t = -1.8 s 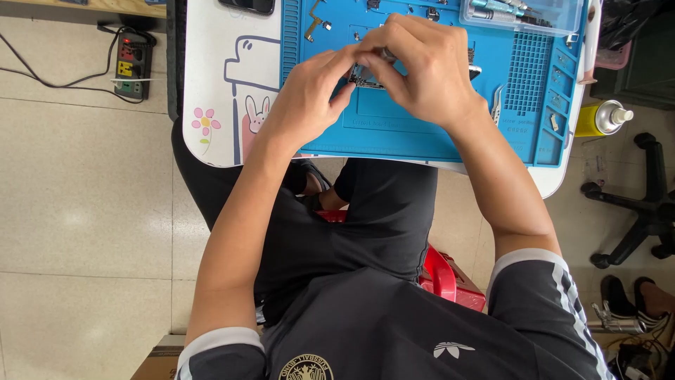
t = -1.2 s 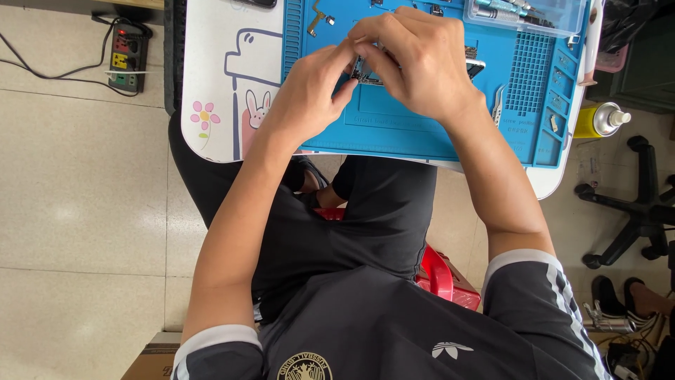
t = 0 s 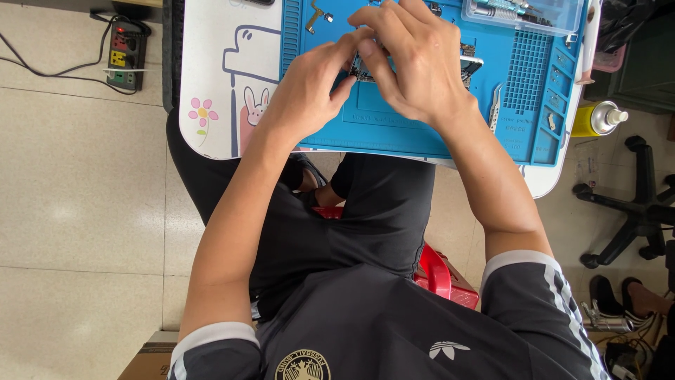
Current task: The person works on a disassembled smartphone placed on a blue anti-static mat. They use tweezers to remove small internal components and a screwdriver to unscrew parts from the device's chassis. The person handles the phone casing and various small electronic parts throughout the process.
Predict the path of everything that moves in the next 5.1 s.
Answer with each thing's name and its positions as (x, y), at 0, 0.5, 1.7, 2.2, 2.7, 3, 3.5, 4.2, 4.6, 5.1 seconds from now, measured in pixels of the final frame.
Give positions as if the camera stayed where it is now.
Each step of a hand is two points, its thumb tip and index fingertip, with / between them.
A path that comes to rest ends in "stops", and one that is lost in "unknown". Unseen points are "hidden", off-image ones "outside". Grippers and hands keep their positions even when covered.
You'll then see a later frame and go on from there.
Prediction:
silver phone back housing: (406, 64) (404, 66) (415, 65) (397, 66) (375, 90) (372, 101) (376, 108) stops
left hand: (351, 78)/(368, 38) (353, 78)/(363, 48) (358, 74)/(374, 37) (351, 53)/(360, 21) (386, 28)/(398, 29) (416, 47)/(414, 55) (354, 108)/(353, 107) (249, 153)/(181, 137) (247, 152)/(177, 134) (231, 150)/(180, 134)
right hand: (367, 35)/(357, 25) (360, 42)/(353, 39) outside/(563, 8) (478, 93)/(473, 79) (429, 174)/(427, 171) (385, 180)/(383, 179) (393, 174)/(395, 168) (383, 201)/(402, 176) (384, 201)/(399, 176) (397, 195)/(407, 180)

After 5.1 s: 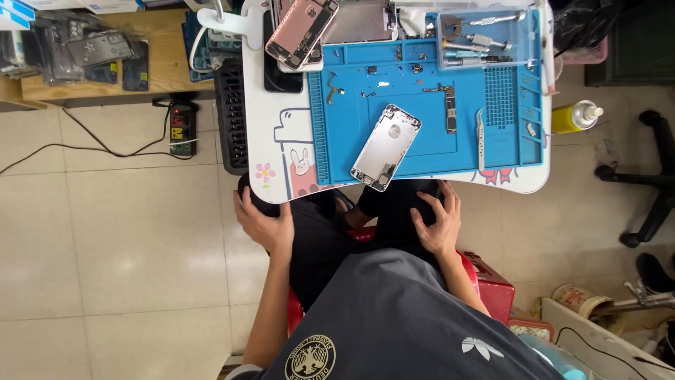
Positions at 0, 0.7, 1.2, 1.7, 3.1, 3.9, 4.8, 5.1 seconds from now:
silver phone back housing: (385, 147) (393, 139) (373, 134) (375, 134) stops
curved metal tweezers: (480, 139) (484, 131) (486, 107) (371, 64) (425, 129) (418, 124) (419, 127) (422, 129)
left hand: (282, 195)/(246, 190) (416, 163)/(387, 123) (374, 157)/(375, 135) (373, 153)/(371, 140) (383, 124)/(382, 119) (384, 124)/(381, 126) (387, 128)/(385, 124) (386, 125)/(384, 113)
right hand: (414, 208)/(420, 194) (483, 132)/(489, 138) (492, 110)/(481, 99) (356, 58)/(359, 57) (415, 125)/(410, 124) stops

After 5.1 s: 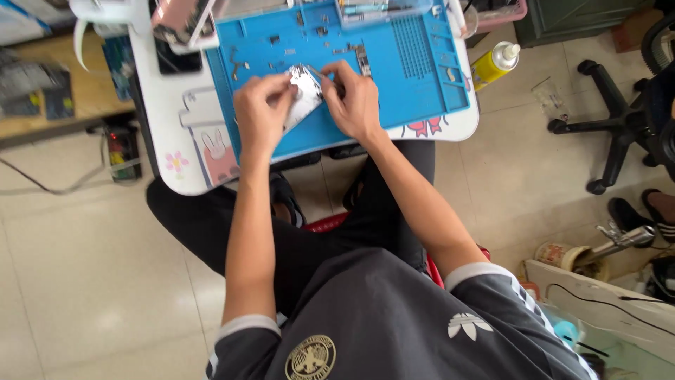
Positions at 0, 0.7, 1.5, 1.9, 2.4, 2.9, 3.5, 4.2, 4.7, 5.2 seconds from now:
silver phone back housing: (296, 98) (293, 102) (291, 99) (289, 100) (283, 103) (283, 102) (287, 105) (286, 103) (284, 103) (279, 104)
curved metal tweezers: (332, 83) (331, 81) (330, 82) (329, 86) (325, 96) (327, 91) (336, 88) (333, 87) (332, 87) (332, 93)
left hand: (296, 87)/(291, 74) (298, 90)/(293, 80) (302, 93)/(296, 82) (299, 92)/(293, 78) (299, 93)/(293, 75) (301, 95)/(296, 81) (299, 91)/(296, 83) (299, 89)/(297, 82) (299, 90)/(295, 83) (296, 121)/(276, 95)
right hand: (325, 77)/(323, 78) (329, 78)/(325, 79) (328, 80)/(323, 82) (328, 85)/(323, 86) (315, 93)/(312, 93) (318, 89)/(316, 91) (328, 86)/(325, 84) (321, 86)/(320, 84) (322, 85)/(320, 83) (323, 95)/(322, 95)

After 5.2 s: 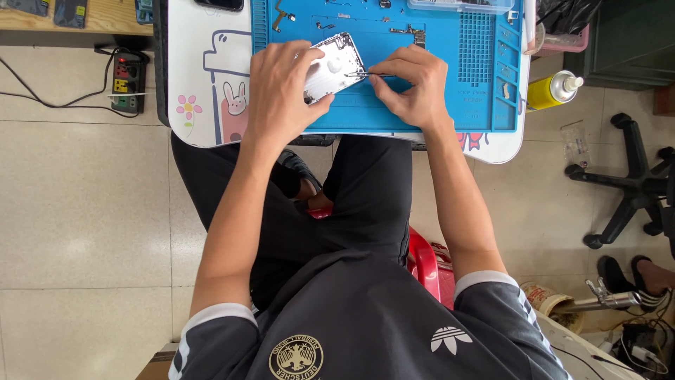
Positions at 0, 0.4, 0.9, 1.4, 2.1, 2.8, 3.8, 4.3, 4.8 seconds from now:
silver phone back housing: (320, 70) (312, 52) (317, 53) (316, 53) (317, 53) (315, 59) (319, 74) stops
curved metal tweezers: (382, 74) (383, 74) (378, 77) (382, 74) (379, 75) (402, 57) (407, 51) stops
small flex cable: (281, 15) (281, 15) hidden hidden hidden hidden hidden hidden (315, 43)
left hand: (331, 94)/(318, 58) (319, 74)/(318, 47) (322, 74)/(321, 55) (322, 74)/(322, 56) (320, 74)/(320, 56) (327, 81)/(325, 55) unknown
right hand: (372, 72)/(369, 72) (367, 71)/(365, 72) (363, 74)/(362, 75) (369, 70)/(366, 70) (365, 72)/(364, 72) (392, 51)/(389, 50) (398, 42)/(395, 40) stops

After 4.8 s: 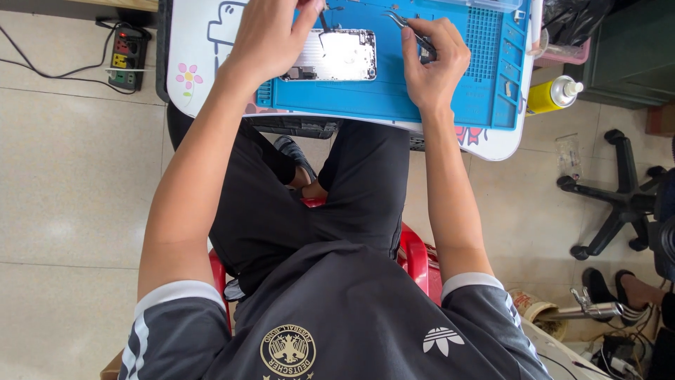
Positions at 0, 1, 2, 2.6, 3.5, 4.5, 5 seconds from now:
curved metal tweezers: (417, 37) (406, 47) (402, 58) (405, 59) (406, 61) (413, 53) (411, 55)
small flex cable: (324, 25) (349, 48) (353, 54) (356, 53) stops
left hand: (322, 8)/(318, 14) (354, 66)/(344, 53) (354, 70)/(349, 53) (353, 69)/(353, 53) (355, 70)/(351, 61) (355, 76)/(355, 68) (353, 76)/(360, 60)
right hand: (408, 28)/(406, 25) (395, 42)/(394, 41) (397, 57)/(389, 56) (397, 54)/(390, 54) (398, 56)/(391, 56) (410, 46)/(401, 46) (407, 49)/(399, 48)

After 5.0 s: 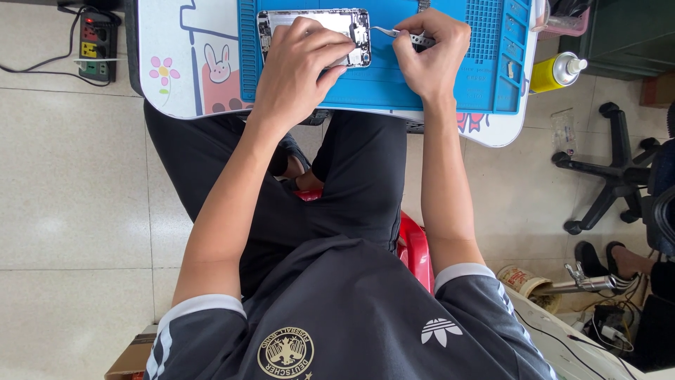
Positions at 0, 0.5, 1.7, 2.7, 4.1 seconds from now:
curved metal tweezers: (408, 37) (404, 39) (403, 47) (407, 45) (388, 68)
left hand: (345, 63)/(353, 45) (347, 60)/(347, 60) (347, 62)/(351, 49) (347, 61)/(348, 60) (353, 67)/(359, 52)
right hand: (404, 31)/(395, 29) (398, 36)/(395, 33) (399, 45)/(396, 43) (402, 42)/(399, 39) (373, 66)/(371, 47)

